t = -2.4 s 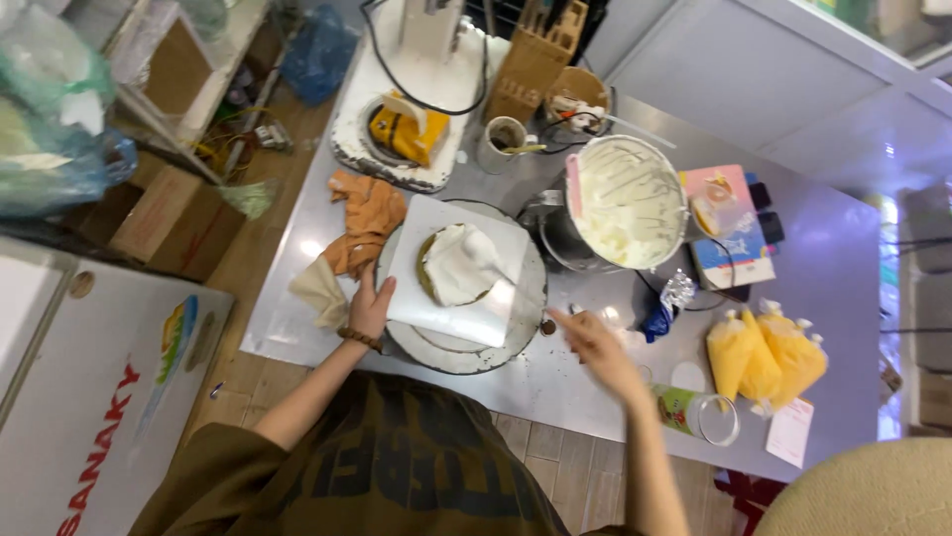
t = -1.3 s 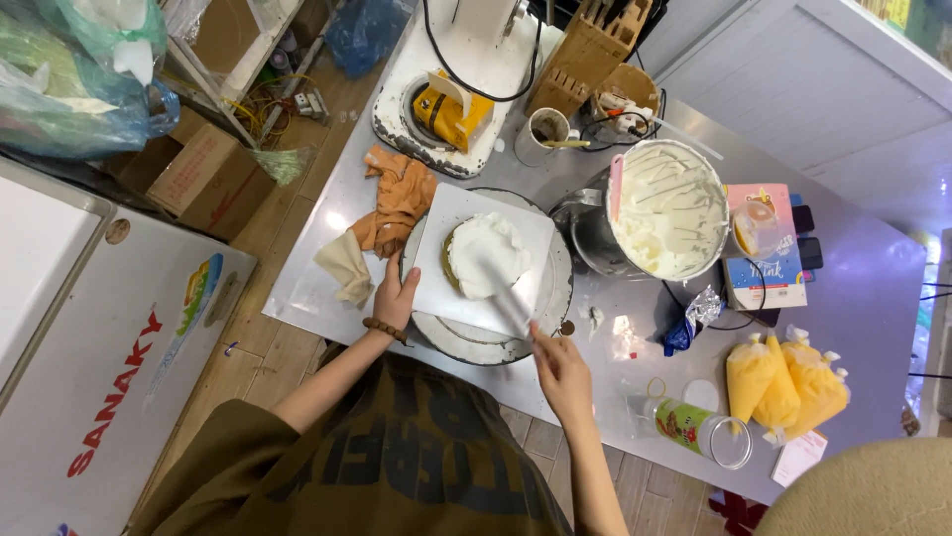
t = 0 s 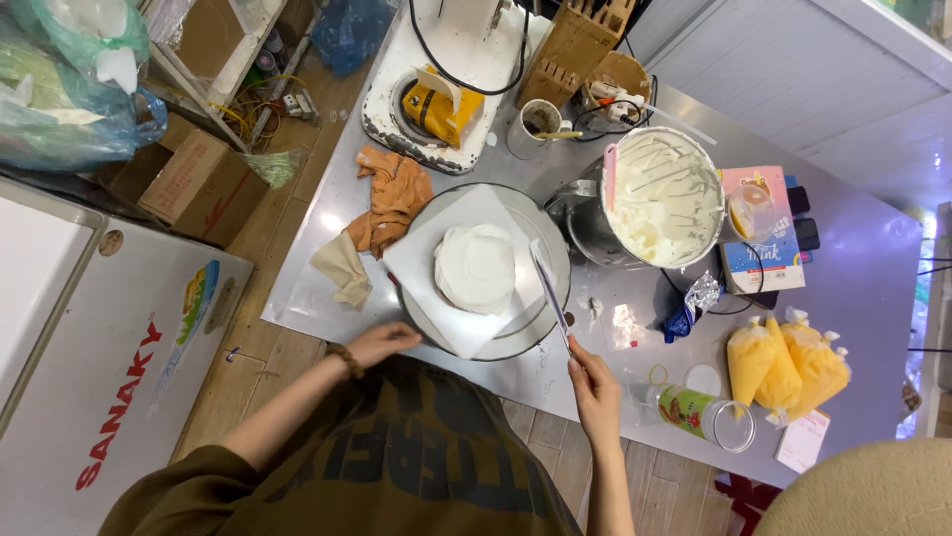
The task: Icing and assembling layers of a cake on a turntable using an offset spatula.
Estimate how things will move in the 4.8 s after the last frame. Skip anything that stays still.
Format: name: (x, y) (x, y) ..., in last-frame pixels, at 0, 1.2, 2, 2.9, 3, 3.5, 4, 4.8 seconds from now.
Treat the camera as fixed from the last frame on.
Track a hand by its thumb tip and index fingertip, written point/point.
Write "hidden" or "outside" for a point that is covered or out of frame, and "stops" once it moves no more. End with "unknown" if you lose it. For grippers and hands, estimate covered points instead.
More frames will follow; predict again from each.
offset spatula with pink handle: (559, 316) (555, 329) (569, 344) (564, 309) (535, 319) (675, 241) (676, 272) (765, 239)
white frosted cake on square board: (476, 268) (488, 278) (526, 262) (514, 243) (511, 245) stops
left hand: (419, 340)/(416, 339) (437, 337)/(427, 330) (450, 287)/(403, 225) (444, 338)/(446, 276) (445, 346)/(446, 286) (448, 280)/(434, 230) (472, 311)/(441, 232) (461, 316)/(441, 228)
right hand: (570, 365)/(569, 343) (564, 358)/(562, 335) (565, 386)/(571, 361) (566, 343)/(568, 322) (544, 355)/(542, 340) (651, 281)/(669, 254) (668, 297)/(709, 287) (803, 237)/(793, 240)

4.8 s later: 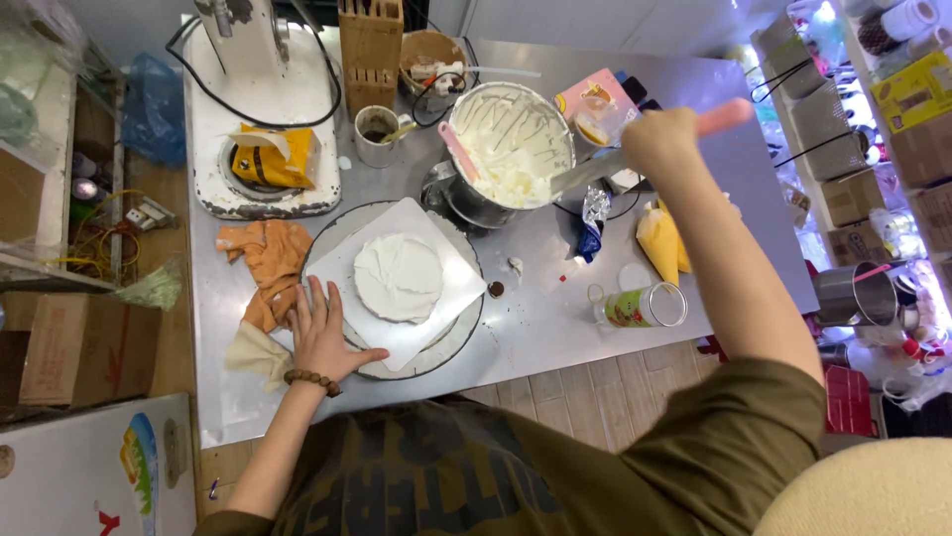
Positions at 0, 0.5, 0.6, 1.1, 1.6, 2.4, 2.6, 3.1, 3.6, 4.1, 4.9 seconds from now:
offset spatula with pink handle: (617, 158) (585, 136) (552, 145) (581, 135) (430, 300) (381, 294) (379, 302) (402, 292) (400, 299) (398, 306) (409, 313)
round metal cake turntable: (393, 289) (393, 289) (393, 289) (393, 289) (408, 290) (413, 279) (411, 281) (413, 279) (409, 283) (411, 285) (418, 279)
left hand: (390, 353)/(331, 280) (391, 354)/(328, 288) (392, 352)/(328, 287) (383, 345)/(324, 278) (384, 343)/(338, 324) (384, 330)/(377, 318) (382, 332)/(375, 322) (383, 332)/(377, 320) (379, 335)/(372, 322) (378, 334)/(373, 323) (374, 319)/(367, 306)
right hand: (643, 144)/(638, 149) (589, 136)/(593, 138) (557, 145)/(559, 152) (595, 149)/(599, 136) (457, 305)/(459, 293) (406, 274)/(406, 280) (408, 281)/(410, 282) (425, 287)/(423, 286) (424, 288)/(422, 284) (425, 303)/(422, 295) (433, 282)/(434, 293)

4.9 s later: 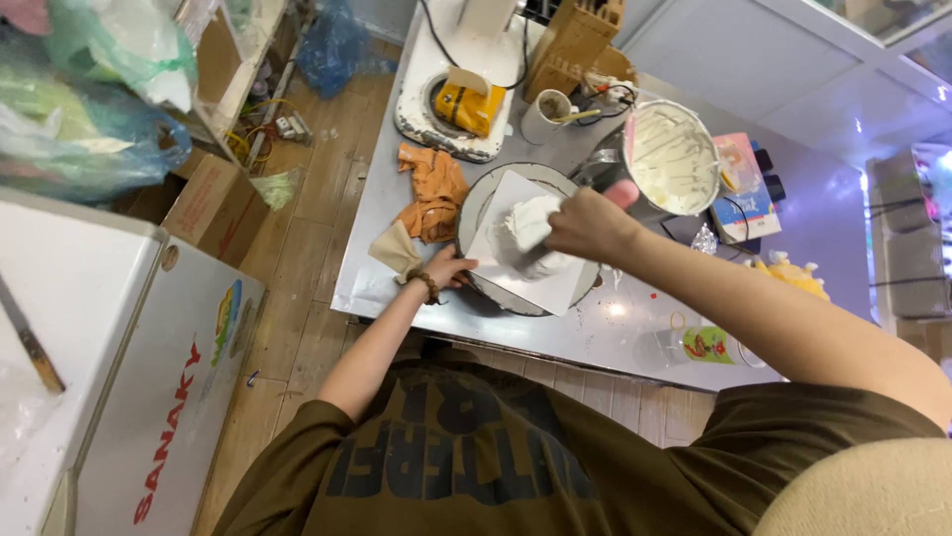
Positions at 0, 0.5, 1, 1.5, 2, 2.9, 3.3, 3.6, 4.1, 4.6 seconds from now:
offset spatula with pink handle: (549, 246) (745, 152) (688, 173) (768, 150) (544, 216) (544, 243) (549, 251) (538, 196) (714, 184) (739, 176)
white frosted cake on square board: (535, 235) (526, 237) (530, 237) (539, 234) (544, 230) (555, 234) (545, 230) (541, 232) (527, 225) (529, 226)
left hand: (475, 262)/(467, 251) (473, 272)/(453, 261) (475, 256)/(449, 252) (473, 247)/(457, 241) (480, 250)/(461, 240) (495, 266)/(470, 253) (477, 239)/(464, 227) (465, 206)/(457, 209) (478, 265)/(457, 251) (488, 261)/(450, 252)
right hand: (582, 225)/(578, 235) (769, 151)/(764, 151) (701, 175)/(702, 168) (787, 175)/(773, 153) (575, 211)/(576, 214) (571, 224)/(578, 222) (584, 226)/(584, 235) (572, 186)/(568, 191) (741, 154)/(740, 156) (761, 181)/(754, 184)

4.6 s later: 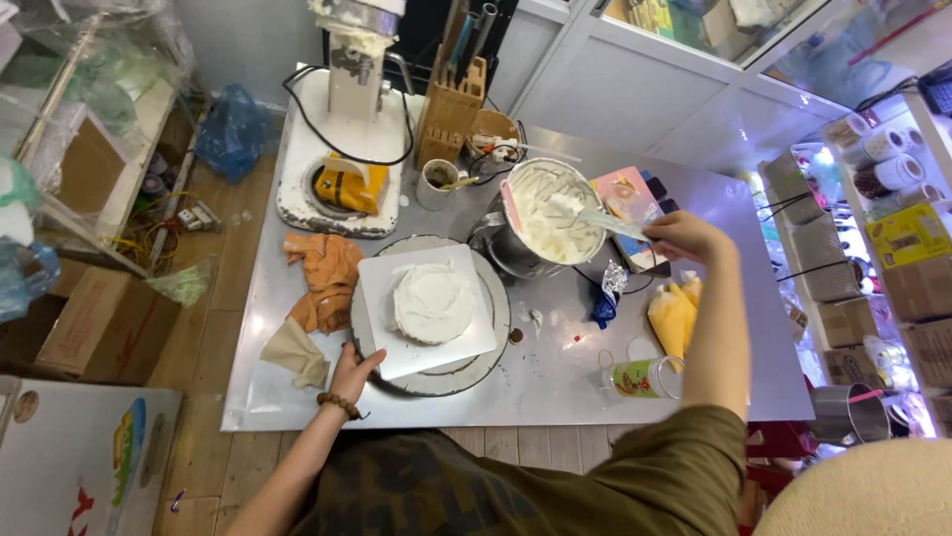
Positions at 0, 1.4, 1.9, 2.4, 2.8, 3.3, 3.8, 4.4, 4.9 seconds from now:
offset spatula with pink handle: (628, 228) (433, 283) (442, 321) (449, 312) (588, 196) (588, 215) (619, 207) (433, 292) (430, 271)
round metal cake turntable: (431, 316) (455, 310) (452, 309) (450, 306) (436, 314) (436, 314) (433, 316) (452, 314) (454, 314)
white frosted cake on square board: (433, 304) (457, 299) (460, 292) (460, 282) (435, 297) (435, 297) (435, 302) (455, 304) (458, 299)
left hand: (392, 349)/(359, 340) (422, 351)/(390, 332) (406, 325)/(382, 305) (399, 289)/(383, 272) (361, 313)/(366, 284) (346, 302)/(331, 293) (386, 350)/(353, 326) (404, 343)/(369, 313) (402, 343)/(373, 313)
right hand: (646, 232)/(643, 234) (462, 267)/(467, 275) (467, 290)/(468, 298) (473, 278)/(473, 286) (607, 200)/(607, 202) (598, 209)/(599, 212) (640, 215)/(635, 212) (461, 284)/(463, 284) (448, 266)/(458, 263)

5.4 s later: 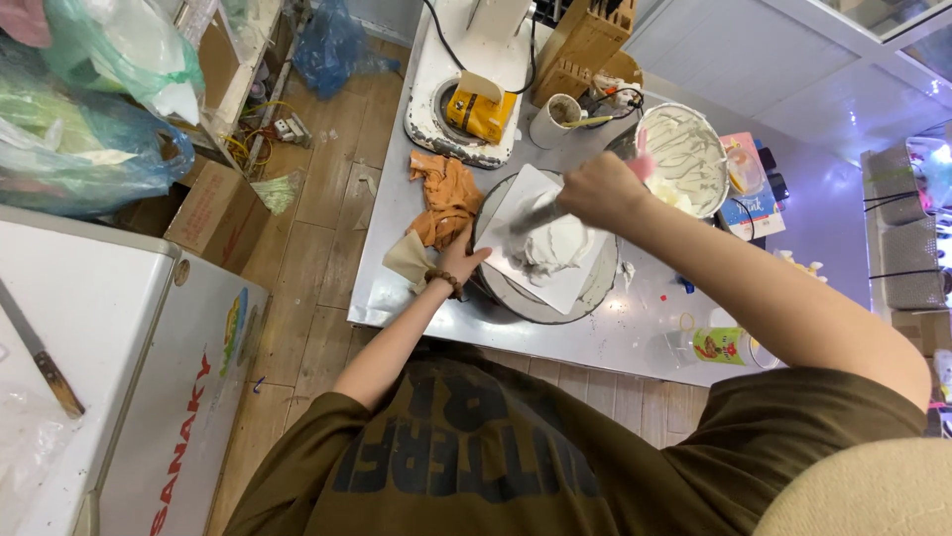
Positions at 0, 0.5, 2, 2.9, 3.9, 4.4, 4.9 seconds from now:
offset spatula with pink handle: (553, 211) (559, 215) (548, 220) (542, 247) (524, 240) (531, 235) (531, 211)
round metal cake turntable: (547, 246) (540, 245) (528, 259) (529, 253) stops
white frosted cake on square board: (550, 237) (552, 235) (556, 259) (550, 264) (548, 257) (547, 258) (544, 248)
left hand: (493, 246)/(471, 221) (519, 284)/(486, 267) (503, 291)/(460, 279) (491, 263)/(455, 248) (479, 247)/(454, 237) (493, 292)/(458, 264) (510, 308)/(482, 290)
right hand: (585, 207)/(587, 209) (595, 200)/(599, 207) (583, 201)/(584, 204) (578, 236)/(578, 246) (561, 220)/(561, 230) (565, 224)/(567, 236) (565, 193)/(567, 204)

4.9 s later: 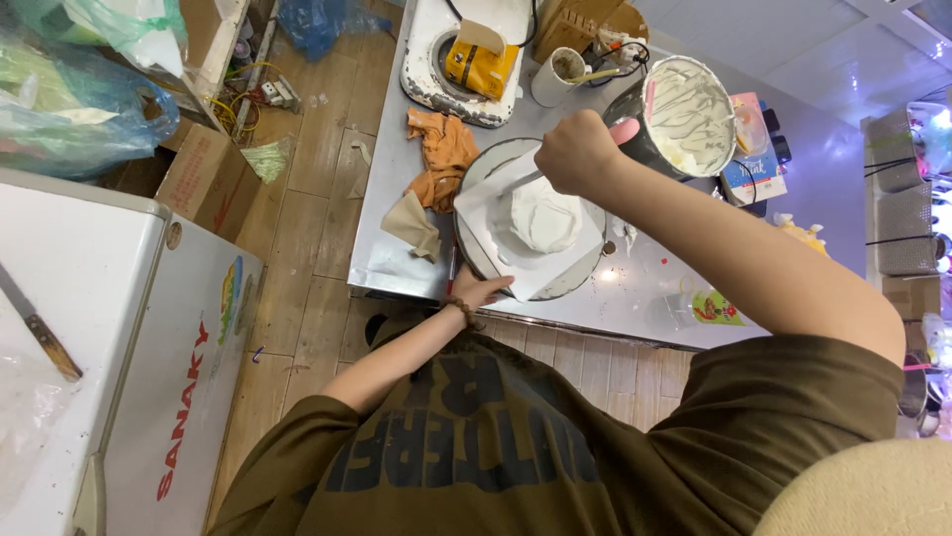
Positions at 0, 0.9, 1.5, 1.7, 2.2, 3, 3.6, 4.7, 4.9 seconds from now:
offset spatula with pink handle: (534, 176) (536, 189) (544, 180) (538, 195) (542, 223) (541, 237) (541, 239) (735, 152) (677, 201)
white frosted cake on square board: (544, 217) (548, 216) (554, 217) (550, 215) (547, 228) (538, 206) (539, 208) (518, 246) (505, 229)
left hand: (509, 277)/(481, 260) (509, 273)/(478, 251) (490, 232)/(455, 229) (516, 269)/(483, 256) (508, 286)/(480, 257) (488, 253)/(460, 229) (459, 200)/(433, 194) (457, 284)/(457, 293) (443, 263)/(441, 275)
right hand: (569, 157)/(571, 168) (574, 173)/(575, 185) (582, 165)/(584, 172) (576, 183)/(578, 188) (576, 197)/(579, 203) (586, 218)/(581, 233) (589, 222)/(581, 233) (726, 201)/(730, 179) (662, 238)/(672, 217)

